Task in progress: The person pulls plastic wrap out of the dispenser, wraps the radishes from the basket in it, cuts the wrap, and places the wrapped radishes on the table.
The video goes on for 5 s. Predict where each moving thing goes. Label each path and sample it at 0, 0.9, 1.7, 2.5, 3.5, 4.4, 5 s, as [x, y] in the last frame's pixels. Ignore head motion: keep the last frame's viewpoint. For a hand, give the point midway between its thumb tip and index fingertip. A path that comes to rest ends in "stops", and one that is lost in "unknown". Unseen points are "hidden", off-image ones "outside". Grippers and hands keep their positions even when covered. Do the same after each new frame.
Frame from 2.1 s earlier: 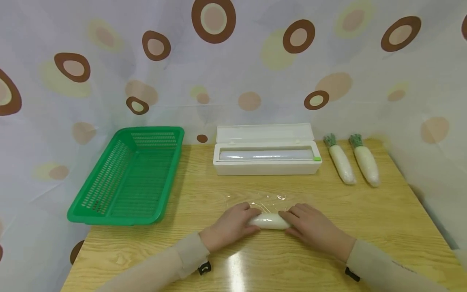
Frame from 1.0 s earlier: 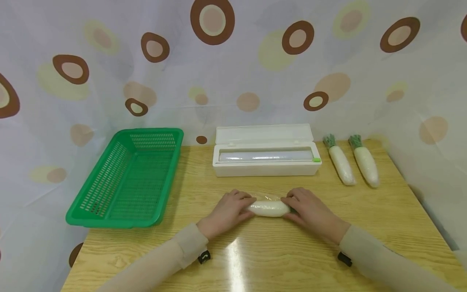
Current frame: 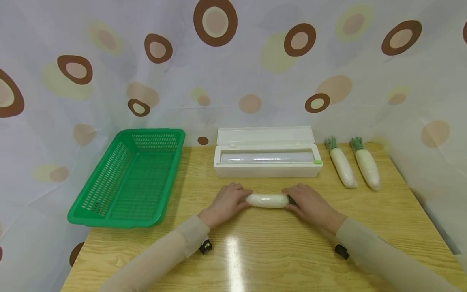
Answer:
left hand: [257, 195] [254, 197] [254, 206] [255, 207] [254, 205] [244, 200] [252, 198]
right hand: [287, 197] [289, 198] [290, 204] [288, 208] [288, 210] [287, 203] [287, 203]

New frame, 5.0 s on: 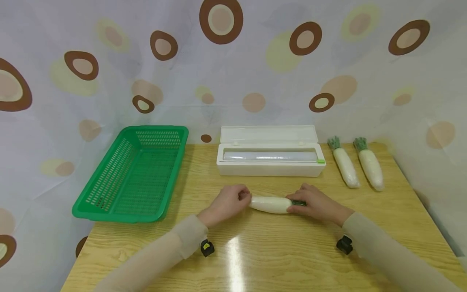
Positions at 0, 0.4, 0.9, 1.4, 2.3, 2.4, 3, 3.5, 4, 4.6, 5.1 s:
left hand: [254, 196] [253, 191] [261, 196] [262, 197] [264, 198] [264, 198] [262, 196] [261, 195] [260, 193] [256, 190] [258, 194]
right hand: [290, 202] [290, 202] [290, 202] [289, 201] [290, 200] [295, 199] [311, 202] [308, 194] [309, 198] [309, 195] [308, 193]

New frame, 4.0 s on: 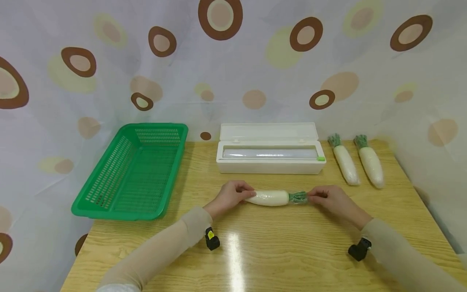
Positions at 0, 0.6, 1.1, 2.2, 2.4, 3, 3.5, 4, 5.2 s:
white radish with green top in plastic wrap: [273, 198] [272, 197] [273, 198] [282, 220] [291, 221] [296, 222] [302, 223] [341, 186] [328, 159]
left hand: [260, 191] [256, 188] [258, 192] [263, 201] [256, 192] [251, 188] [250, 187] [246, 188] [243, 190]
right hand: [309, 196] [308, 193] [308, 191] [287, 212] [293, 212] [297, 212] [306, 214] [345, 181] [330, 153]

